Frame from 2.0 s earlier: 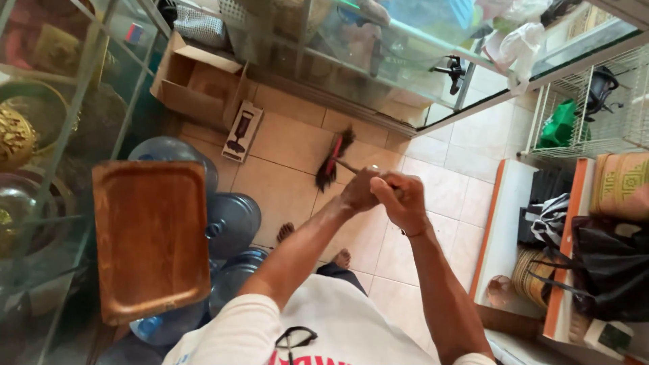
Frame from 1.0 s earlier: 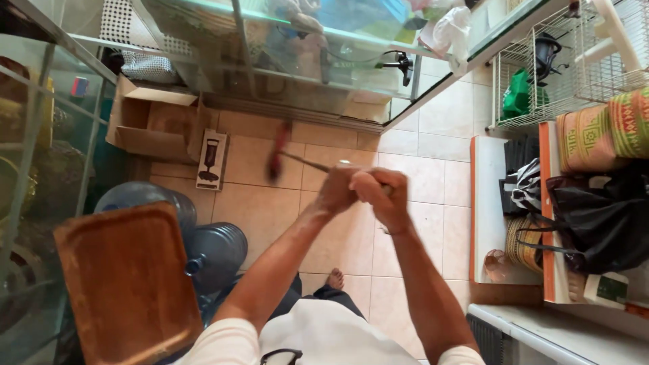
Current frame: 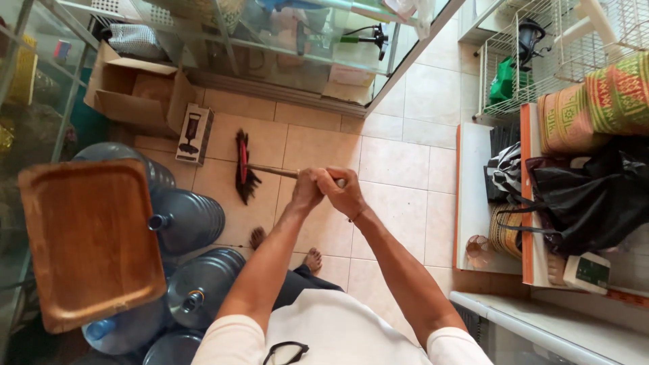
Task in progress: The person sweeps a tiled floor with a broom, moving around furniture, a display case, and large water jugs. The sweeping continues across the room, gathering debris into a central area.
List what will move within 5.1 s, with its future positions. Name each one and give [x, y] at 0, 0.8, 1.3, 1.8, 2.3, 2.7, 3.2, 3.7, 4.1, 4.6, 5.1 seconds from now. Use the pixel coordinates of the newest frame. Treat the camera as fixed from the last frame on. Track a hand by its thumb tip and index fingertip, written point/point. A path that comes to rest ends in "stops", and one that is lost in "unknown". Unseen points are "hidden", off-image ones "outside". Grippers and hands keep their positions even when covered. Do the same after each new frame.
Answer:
red broom with dark bristles and a long handle: [246, 166] [231, 302] [254, 333] [286, 355] outside outside outside outside outside outside outside
left hand: [327, 176]/[327, 183] [329, 283]/[329, 292] [335, 343]/[334, 349] [347, 363]/[351, 357] outside outside outside outside outside outside outside
right hand: [320, 174]/[321, 187] [321, 321]/[328, 342] outside outside outside outside outside outside outside outside outside

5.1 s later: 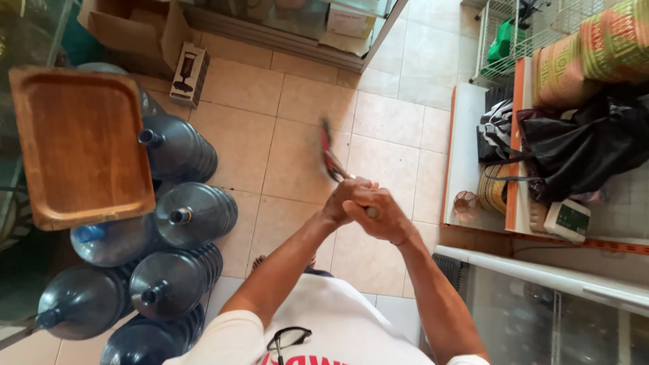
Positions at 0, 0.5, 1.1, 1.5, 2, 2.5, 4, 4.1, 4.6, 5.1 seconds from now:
red broom with dark bristles and a long handle: [328, 152] [264, 160] [148, 124] [188, 87] [94, 76] [119, 47] [247, 25] [221, 25] [234, 43] [136, 28]
left hand: [374, 197]/[369, 199] [338, 185]/[346, 185] [246, 145]/[249, 152] [234, 114]/[234, 117] [192, 92]/[205, 96] [218, 80]/[219, 83] [290, 76]/[291, 75] [288, 71]/[288, 72] [285, 73]/[287, 77] [238, 74]/[238, 82]
right hand: [346, 199]/[359, 216] [334, 178]/[342, 195] [232, 138]/[239, 153] [164, 98]/[174, 115] [183, 86]/[188, 101] [162, 37]/[167, 60] [250, 38]/[260, 53] [257, 29]/[264, 49] [260, 45]/[268, 62] [227, 54]/[228, 65]

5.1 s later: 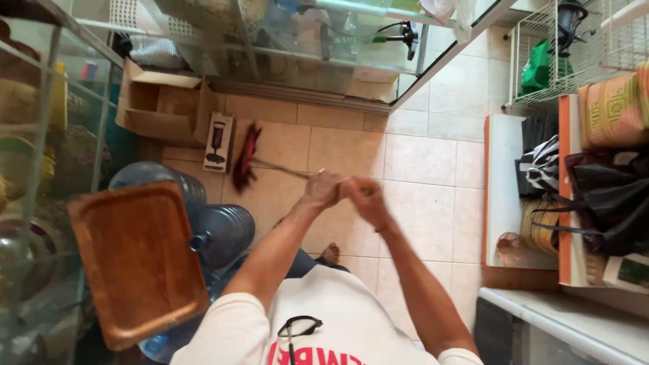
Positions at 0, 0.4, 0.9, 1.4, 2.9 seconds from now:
red broom with dark bristles and a long handle: [248, 159] [284, 145] [213, 142] [290, 148] [474, 185]
left hand: [342, 184]/[340, 189] [333, 155]/[335, 161] [312, 154]/[310, 160] [366, 188]/[366, 190] [476, 262]/[473, 260]
right hand: [345, 182]/[347, 194] [319, 149]/[322, 167] [302, 145]/[304, 163] [359, 173]/[363, 199] [525, 256]/[520, 275]

